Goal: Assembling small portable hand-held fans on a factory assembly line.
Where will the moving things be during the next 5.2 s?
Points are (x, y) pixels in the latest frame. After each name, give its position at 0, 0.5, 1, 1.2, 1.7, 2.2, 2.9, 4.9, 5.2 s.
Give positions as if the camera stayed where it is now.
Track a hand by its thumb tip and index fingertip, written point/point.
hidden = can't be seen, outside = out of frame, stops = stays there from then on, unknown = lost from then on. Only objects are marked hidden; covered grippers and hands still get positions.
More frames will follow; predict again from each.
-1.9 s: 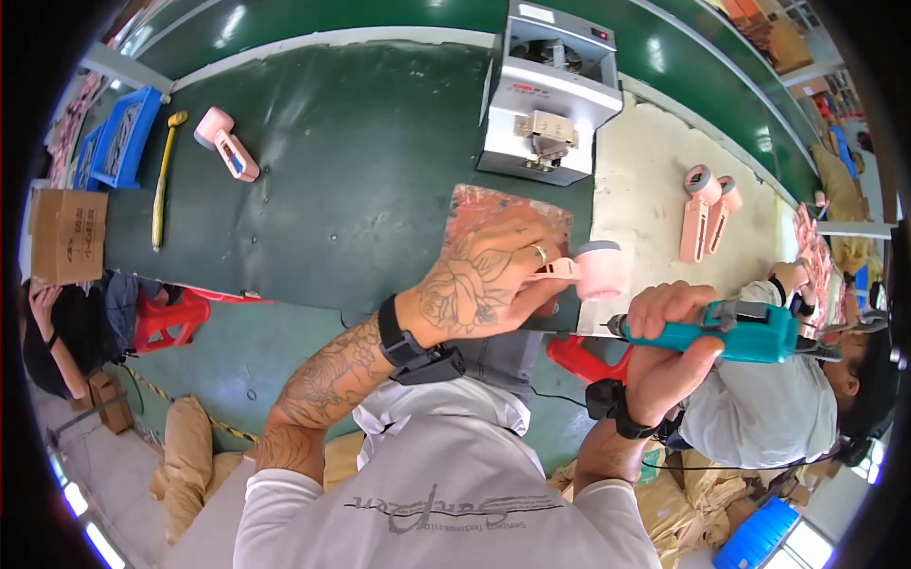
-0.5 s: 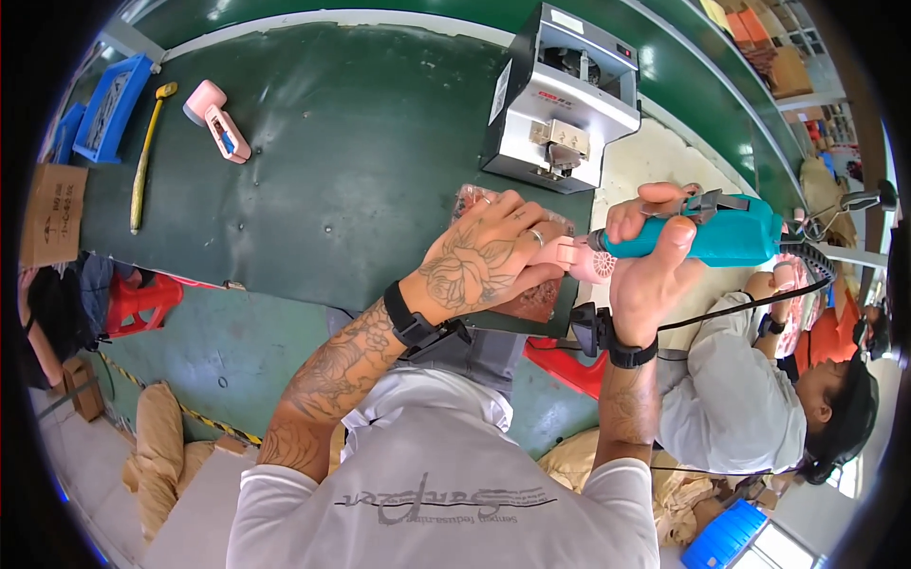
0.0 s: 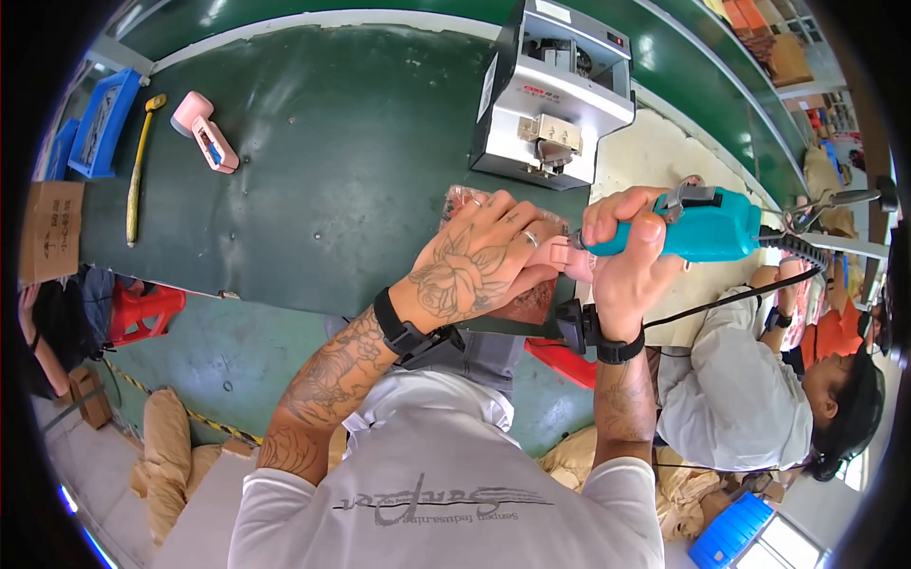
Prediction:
teal electric screwdriver: (686, 228) (701, 194) (640, 111) (715, 183) (660, 121) (699, 260) (679, 250) (692, 387) (693, 367)
pink handheld fan: (558, 255) (559, 254) (543, 250) (561, 252) (547, 248) (557, 245) (550, 243) (235, 130) (235, 130)
left hand: (544, 274)/(549, 232) (546, 266)/(548, 229) (529, 250)/(553, 224) (530, 248)/(552, 225) (534, 249)/(551, 225) (531, 249)/(536, 229) (533, 249)/(549, 224) (697, 221)/(667, 202) (694, 228)/(668, 212)
right hand: (649, 214)/(620, 203) (678, 173)/(636, 155) (595, 90)/(572, 102) (671, 143)/(638, 131) (613, 100)/(593, 105) (675, 250)/(643, 214) (637, 240)/(617, 234) (664, 416)/(642, 351) (668, 398)/(640, 329)

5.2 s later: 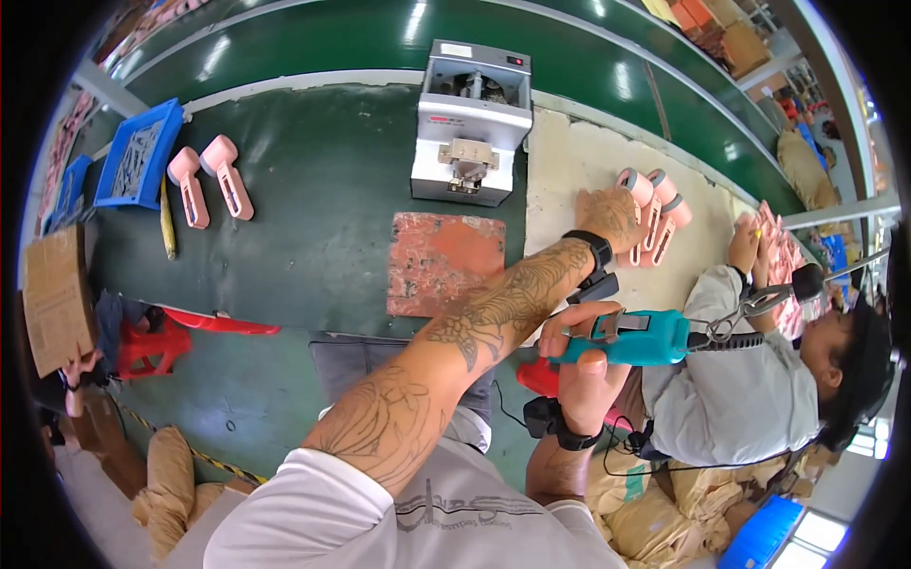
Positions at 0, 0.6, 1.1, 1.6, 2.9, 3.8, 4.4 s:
teal electric screwdriver: (626, 339) (616, 314) (606, 182) (522, 96) (572, 178) (665, 273) (626, 184)
pink handheld fan: (598, 211) (497, 265) (489, 260) (466, 249) (484, 242) (514, 298) (492, 282)
left hand: (647, 224)/(620, 214) (476, 282)/(492, 256) (484, 272)/(487, 249) (486, 280)/(483, 240) (482, 270)/(478, 233) (513, 313)/(516, 278) (493, 307)/(493, 268)
right hand: (591, 368)/(571, 314) (586, 335)/(566, 273) (613, 181)/(552, 139) (478, 89)/(473, 103) (530, 166)/(524, 182) (709, 300)/(641, 231) (635, 171)/(574, 145)

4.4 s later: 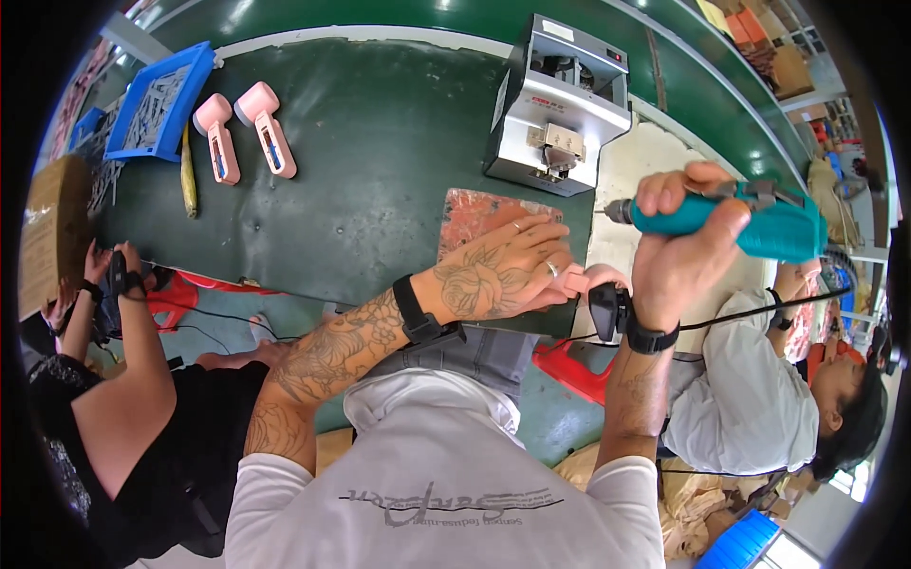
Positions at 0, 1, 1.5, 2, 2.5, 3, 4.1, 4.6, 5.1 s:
teal electric screwdriver: (733, 220) (680, 216) (661, 223) (652, 220) (696, 320) (702, 309) (733, 347) (702, 270) (670, 166)
pink handheld fan: (575, 280) (557, 232) (554, 233) (545, 228) (321, 144) (298, 137) stops
pink handheld fan: hidden hidden hidden (626, 168) (626, 168) (626, 168) (639, 164) (545, 281) (515, 300)
pink fan handle cover: hidden hidden hidden hidden hidden hidden hidden (528, 319) (521, 342)
left hand: (560, 301)/(565, 261) (533, 243)/(539, 210) (530, 245)/(534, 209) (528, 238)/(532, 204) (325, 169)/(316, 149) (580, 394)/(578, 351) (649, 179)/(621, 164) (525, 293)/(532, 281) (512, 313)/(535, 297)
right hand: (749, 215)/(687, 167) (665, 210)/(633, 182) (622, 209)/(624, 172) (621, 216)/(600, 204) (726, 330)/(671, 269) (693, 305)/(679, 246) (711, 338)/(704, 292) (665, 258)/(689, 226) (634, 171)/(653, 145)

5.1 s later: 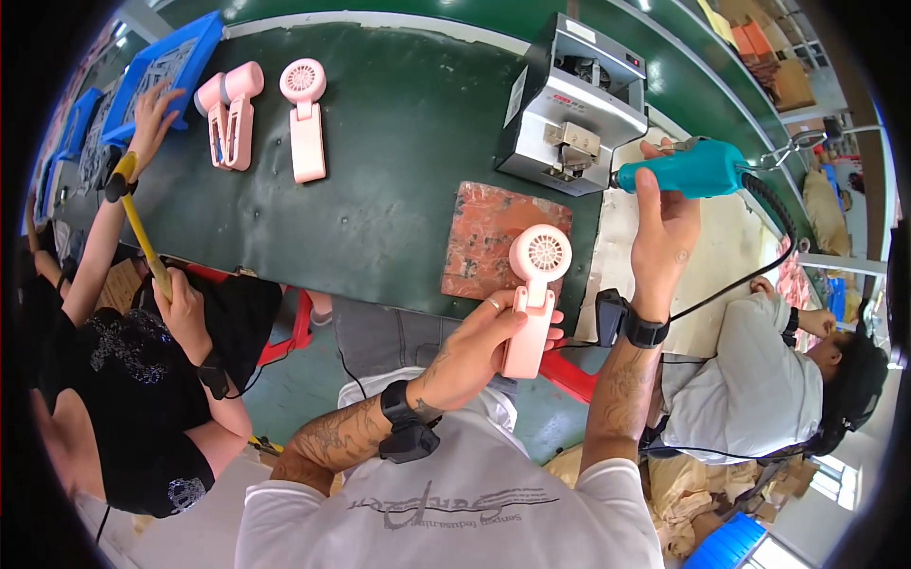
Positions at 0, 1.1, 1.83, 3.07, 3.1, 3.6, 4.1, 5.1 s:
teal electric screwdriver: (683, 171) (647, 174) stops
pink handheld fan: (534, 296) (505, 256) (505, 260) (516, 258) (517, 259) (503, 257) (493, 244) (481, 231)
pink fan handle cover: (528, 339) (610, 343) (585, 305) (549, 304) (550, 304) (533, 307) (495, 297) hidden
left hand: (521, 309)/(542, 294) (513, 259)/(556, 249) (514, 261)/(555, 252) (504, 263)/(548, 256) (501, 263)/(549, 256) (527, 274)/(547, 256) (479, 251)/(508, 233) (481, 268)/(469, 225)
right hand: (646, 173)/(664, 149) (583, 321)/(620, 282) (563, 306)/(591, 265) (529, 307)/(560, 270) (529, 307)/(560, 269) (527, 317)/(554, 269) (498, 335)/(511, 321) (604, 169)/(620, 132)

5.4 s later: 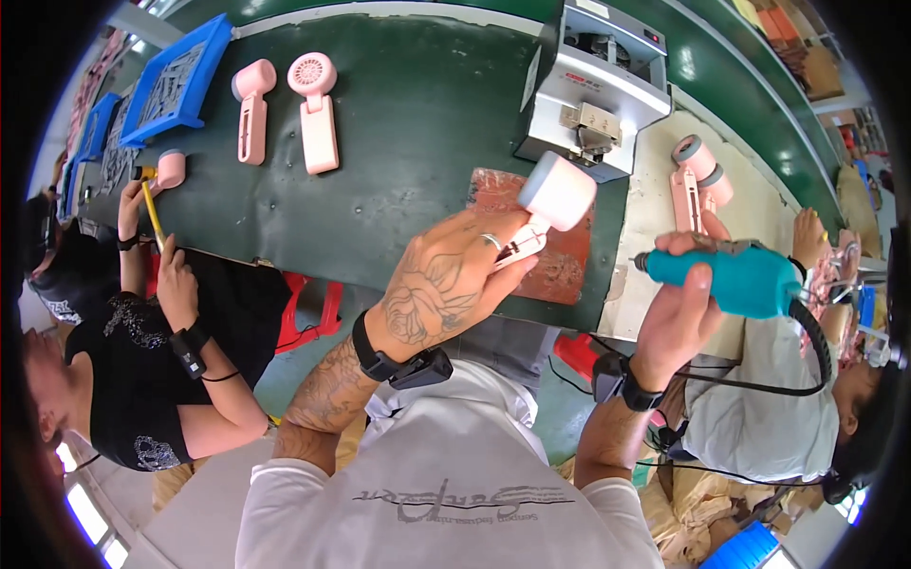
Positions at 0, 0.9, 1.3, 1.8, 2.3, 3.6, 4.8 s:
teal electric screwdriver: (723, 276) (759, 160) (694, 92) (694, 132) (712, 184) (679, 95) (707, 216)
pink handheld fan: (535, 225) (591, 250) (585, 229) stops
left hand: (521, 259)/(522, 215) (574, 261)/(579, 232) (572, 254)/(578, 208) (568, 254)/(576, 205) (572, 254)/(576, 207) (569, 232)/(574, 205) (565, 233)/(581, 198)
right hand: (704, 269)/(710, 216) (798, 169)/(696, 89) (677, 67)/(635, 61) (664, 111)/(629, 103) (695, 185)/(649, 149) (637, 72)/(626, 85) (664, 196)/(640, 202)

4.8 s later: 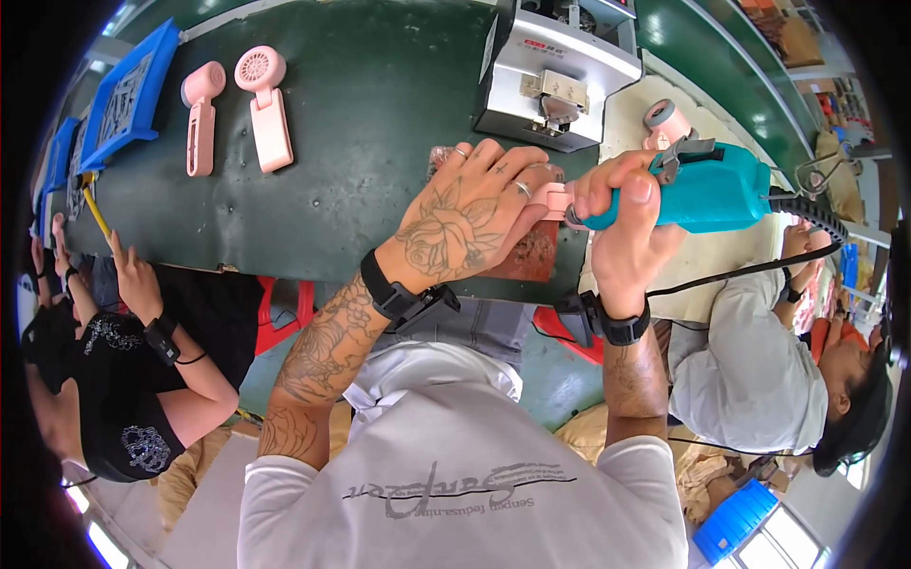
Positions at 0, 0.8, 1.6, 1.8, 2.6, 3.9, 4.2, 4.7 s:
teal electric screwdriver: (686, 191) (701, 366) (703, 377) (696, 301) (740, 168) (678, 169) (675, 158) (684, 77)
pink handheld fan: (557, 201) (284, 109) (289, 118) stops
pink handheld fan: (663, 131) (663, 131) (669, 155) (669, 224) (557, 220) (546, 211) (548, 207) (550, 205)
left hand: (533, 210)/(548, 173) (310, 141)/(295, 99) (657, 183)/(669, 146) (631, 231)/(660, 187) (545, 227)/(548, 188) (535, 236)/(544, 185) (537, 232)/(545, 184) (540, 217)/(547, 179)
right hand: (638, 170)/(612, 176) (684, 397)/(654, 320) (670, 374)/(664, 320) (664, 288)/(661, 255) (754, 161)/(671, 98) (654, 155)/(618, 136) (643, 137)/(611, 148) (653, 39)/(614, 38)

